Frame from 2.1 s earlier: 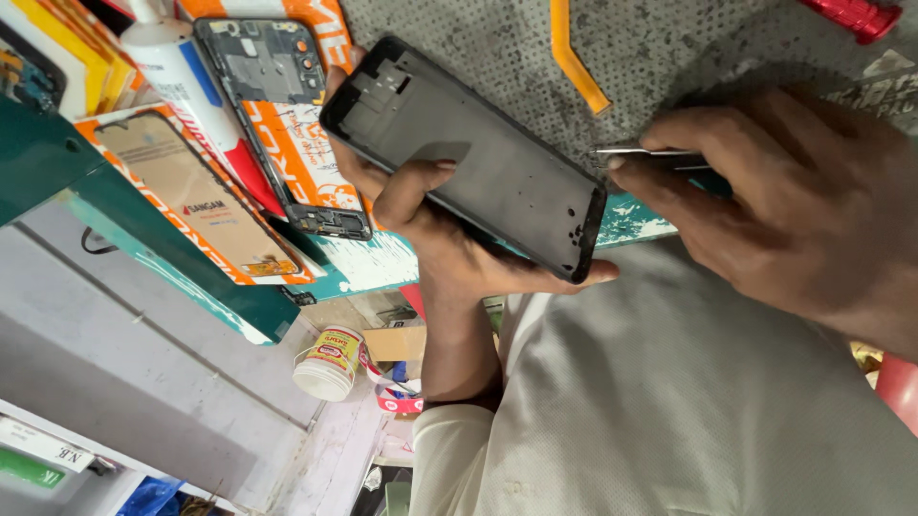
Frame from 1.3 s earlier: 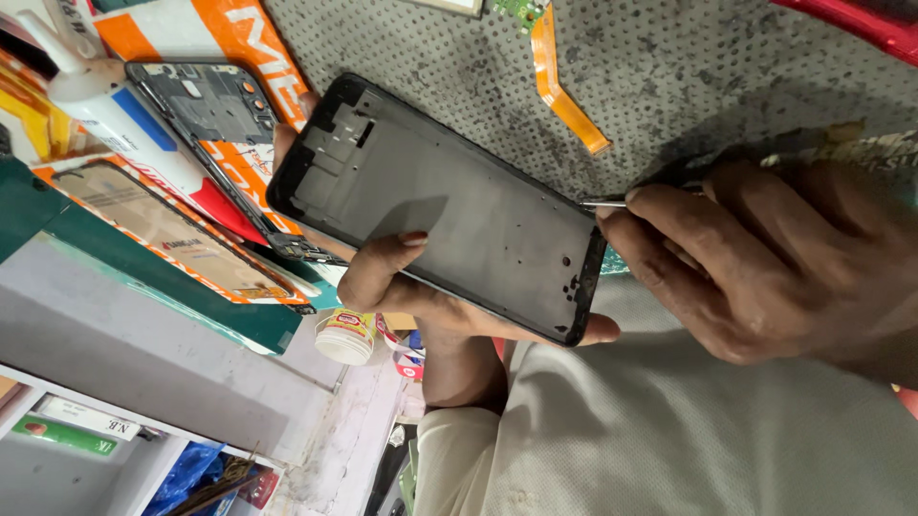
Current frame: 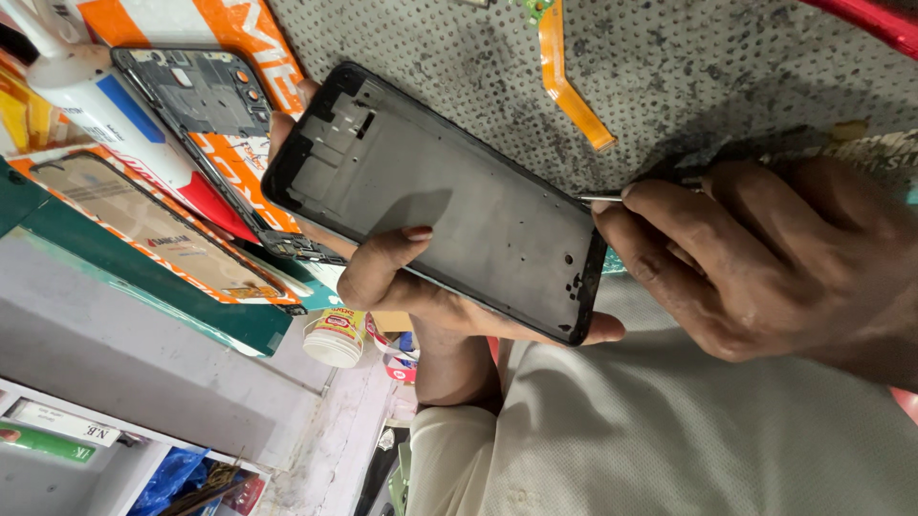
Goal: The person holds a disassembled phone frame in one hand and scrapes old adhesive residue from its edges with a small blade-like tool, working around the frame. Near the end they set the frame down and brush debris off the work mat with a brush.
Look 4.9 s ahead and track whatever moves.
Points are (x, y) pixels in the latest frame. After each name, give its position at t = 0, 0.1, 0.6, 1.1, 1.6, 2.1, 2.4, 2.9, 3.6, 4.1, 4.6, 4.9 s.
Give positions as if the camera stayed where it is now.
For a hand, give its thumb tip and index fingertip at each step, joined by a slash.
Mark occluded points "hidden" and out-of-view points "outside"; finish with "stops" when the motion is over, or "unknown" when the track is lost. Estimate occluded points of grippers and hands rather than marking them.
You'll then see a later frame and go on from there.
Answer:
black phone frame with grey plate: (435, 204) (435, 204) (436, 202) (440, 203) (442, 200) (441, 198) (444, 197) (444, 200) (445, 201) (446, 203) (446, 206) (418, 296)
metal tweezers: (620, 196) (619, 196) (622, 199) (623, 198) (621, 193) (629, 195) (664, 209) (637, 207) (616, 196) (603, 192) (691, 199) (697, 241)
left hand: (622, 331)/(487, 250) (621, 330)/(484, 249) (621, 319)/(487, 222) (623, 312)/(474, 242) (618, 311)/(482, 235) (624, 311)/(461, 227) (622, 307)/(436, 213) (618, 305)/(451, 219) (616, 296)/(415, 219) (615, 300)/(412, 216) (609, 311)/(406, 220) (594, 385)/(385, 295)
right hand: (634, 235)/(613, 187) (632, 232)/(616, 186) (638, 247)/(617, 204) (638, 243)/(612, 198) (641, 232)/(614, 192) (642, 241)/(624, 199) (673, 255)/(655, 217) (667, 253)/(644, 214) (661, 226)/(654, 196) (656, 222)/(645, 190) (646, 225)/(643, 195) (853, 162)/(886, 126)

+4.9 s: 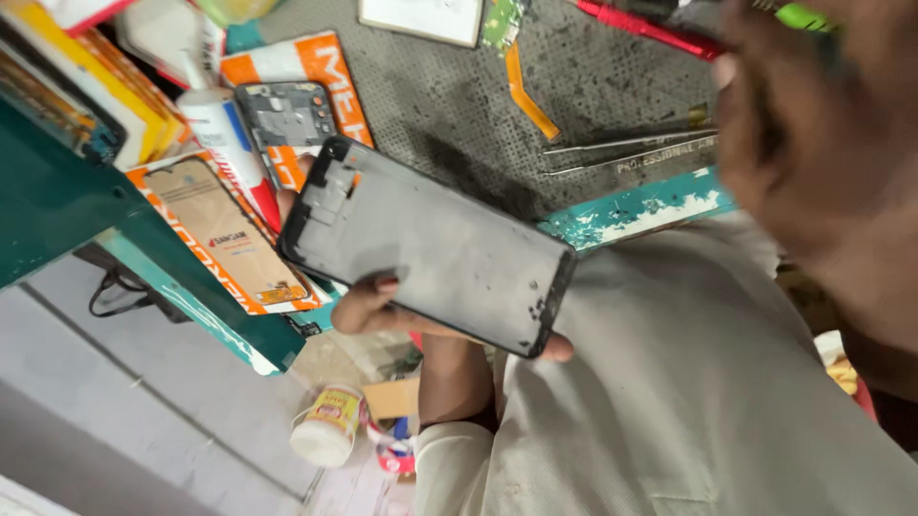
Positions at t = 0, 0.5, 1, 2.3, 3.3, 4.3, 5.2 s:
black phone frame with grey plate: (426, 247) (411, 284) (461, 307) (422, 229) (425, 214) (372, 220) (324, 357)
metal tweezers: (631, 149) (631, 149) (631, 149) (631, 149) hidden (652, 154) (698, 26)
green and black toothbrush: (796, 16) (807, 6) (502, 246) (809, 281) (847, 227) stops
left hand: (570, 323)/(400, 246) (593, 352)/(379, 338) (617, 387)/(404, 352) (588, 306)/(372, 281) (646, 277)/(393, 272) (440, 322)/(375, 102) (423, 472)/(314, 227)
right hand: (704, 117)/(709, 87) (854, 49)/(824, 9) (550, 213)/(521, 179) (793, 214)/(770, 176) (693, 135)/(664, 79) (664, 167)/(668, 118) outside

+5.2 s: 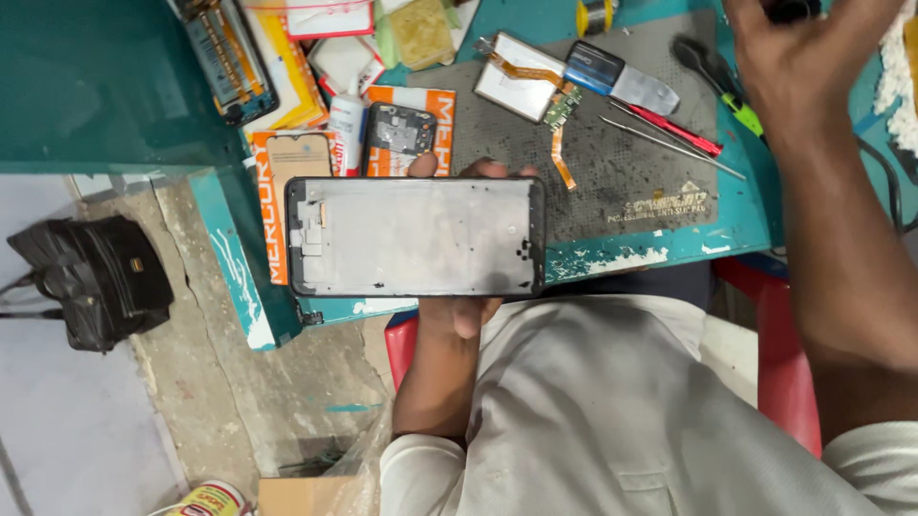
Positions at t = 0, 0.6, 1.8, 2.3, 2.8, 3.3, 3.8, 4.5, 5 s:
black phone frame with grey plate: (415, 236) (442, 243) (459, 245) (466, 263) (488, 254) stops
metal tweezers: (671, 143) (671, 143) (671, 143) (671, 143) (671, 143) (671, 143) (671, 143) (621, 96) (603, 101)
dark bottle with yellow label: (789, 9) (762, 116) (745, 119) hidden hidden hidden hidden hidden hidden
left hand: (465, 334)/(433, 159) (514, 342)/(471, 167) (522, 340)/(489, 170) (564, 315)/(503, 186) (565, 263)/(502, 194) (568, 267)/(508, 197) (565, 263)/(490, 189) (566, 267)/(505, 192) (568, 273)/(495, 191)
right hand: outside (750, 156)/(725, 148) (714, 158)/(680, 155) unknown

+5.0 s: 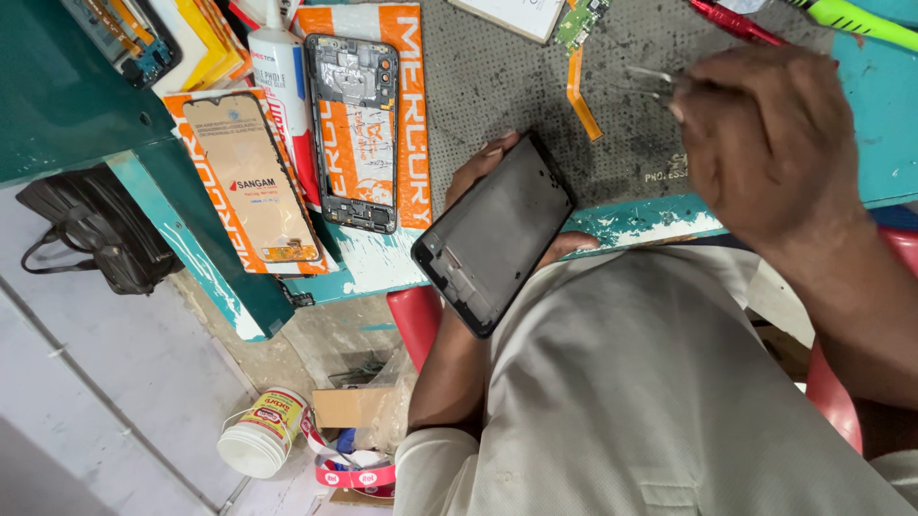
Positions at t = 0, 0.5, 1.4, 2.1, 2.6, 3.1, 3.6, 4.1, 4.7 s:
black phone frame with grey plate: (495, 232) (492, 238) (483, 238) (485, 243) stops
metal tweezers: (668, 86) (607, 142) (621, 109) (599, 134) (579, 127) (578, 121) (590, 121) (609, 141) (611, 143)
left hand: (596, 247)/(497, 146) (596, 241)/(509, 152) (587, 248)/(486, 159) (590, 253)/(495, 157) (592, 248)/(504, 154) (593, 247)/(502, 160) (595, 247)/(501, 158) (593, 261)/(526, 157) (593, 256)/(500, 153)
right hand: (695, 105)/(690, 100) (612, 171)/(576, 143) (586, 157)/(572, 129) (580, 167)/(571, 142) (577, 163)/(569, 128) (578, 153)/(564, 126) (576, 155)/(558, 129) (586, 175)/(574, 153) (584, 171)/(570, 150)

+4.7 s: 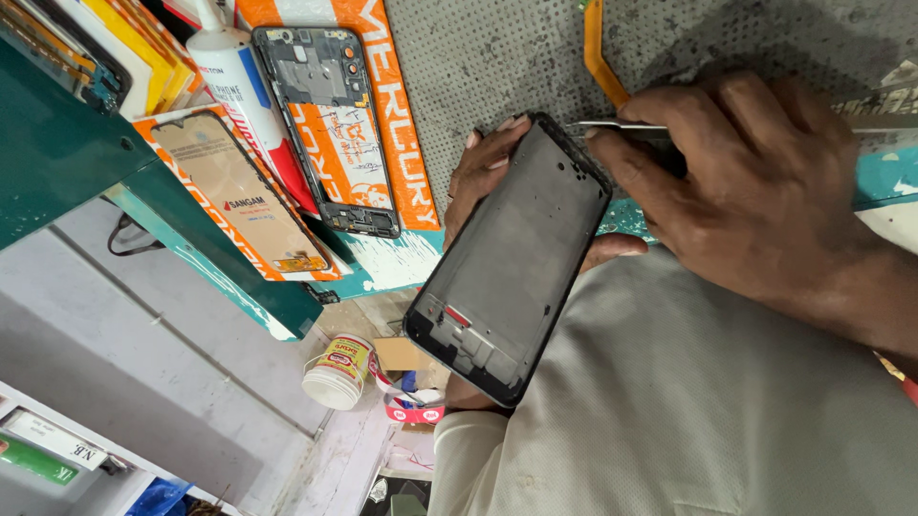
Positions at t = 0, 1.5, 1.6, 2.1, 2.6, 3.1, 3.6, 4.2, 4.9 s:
black phone frame with grey plate: (509, 258) (509, 257) (511, 256) (510, 256) (512, 257) (508, 259) (489, 240) (507, 219) (531, 235)
metal tweezers: (657, 130) (620, 102) (629, 118) (649, 121) (644, 119) (621, 107) (711, 92) (809, 189) (769, 158)
left hand: (639, 251)/(508, 157) (645, 248)/(504, 163) (644, 242)/(509, 156) (642, 246)/(549, 142) (646, 247)/(508, 155) (633, 247)/(514, 152) (598, 283)/(466, 179) (607, 219)/(536, 166) (641, 211)/(606, 141)
right hand: (623, 155)/(604, 129) (624, 139)/(597, 110) (627, 147)/(600, 116) (627, 149)/(610, 119) (627, 148)/(609, 117) (611, 163)/(589, 102) (739, 126)/(725, 98) (748, 147)/(753, 85) (650, 109)/(684, 81)

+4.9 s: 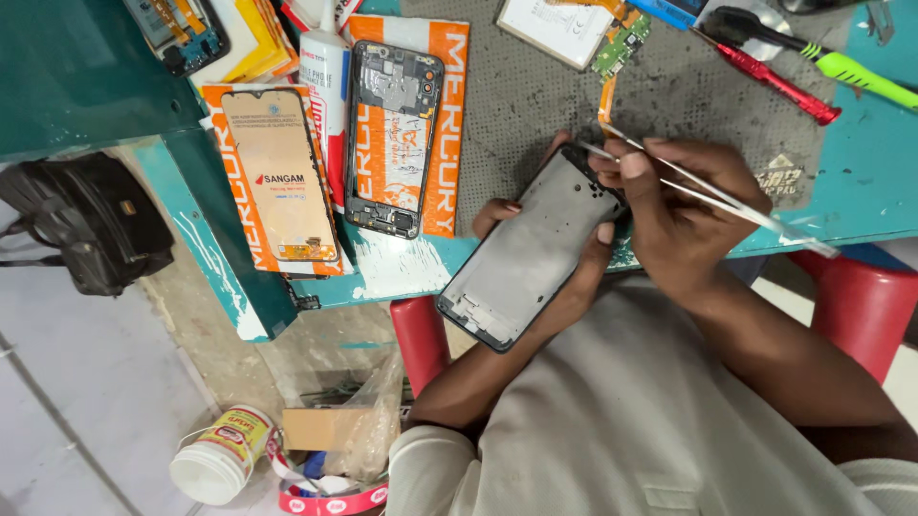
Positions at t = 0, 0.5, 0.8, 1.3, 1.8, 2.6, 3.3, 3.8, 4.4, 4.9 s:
black phone frame with grey plate: (531, 247) (537, 247) (528, 251) (519, 251) (514, 250) (514, 256) (512, 256) (521, 252) (515, 250) (521, 231)
metal tweezers: (710, 193) (693, 207) (687, 207) (680, 219) (677, 221) (673, 222) (681, 222) (684, 227) (682, 219) (721, 193)
left hand: (617, 236)/(601, 175) (612, 236)/(599, 176) (616, 238)/(592, 175) (602, 237)/(588, 171) (599, 254)/(577, 182) (534, 251)/(554, 186) (594, 263)/(581, 194) (579, 255)/(574, 186) (593, 263)/(586, 192) (596, 245)/(562, 174)
right hand: (636, 154)/(658, 139) (615, 174)/(647, 161) (607, 169)/(641, 160) (593, 179)/(627, 167) (585, 186)/(621, 170) (577, 197)/(613, 178) (581, 188)/(621, 165) (585, 192)/(614, 172) (585, 186)/(624, 167) (676, 197)/(693, 156)

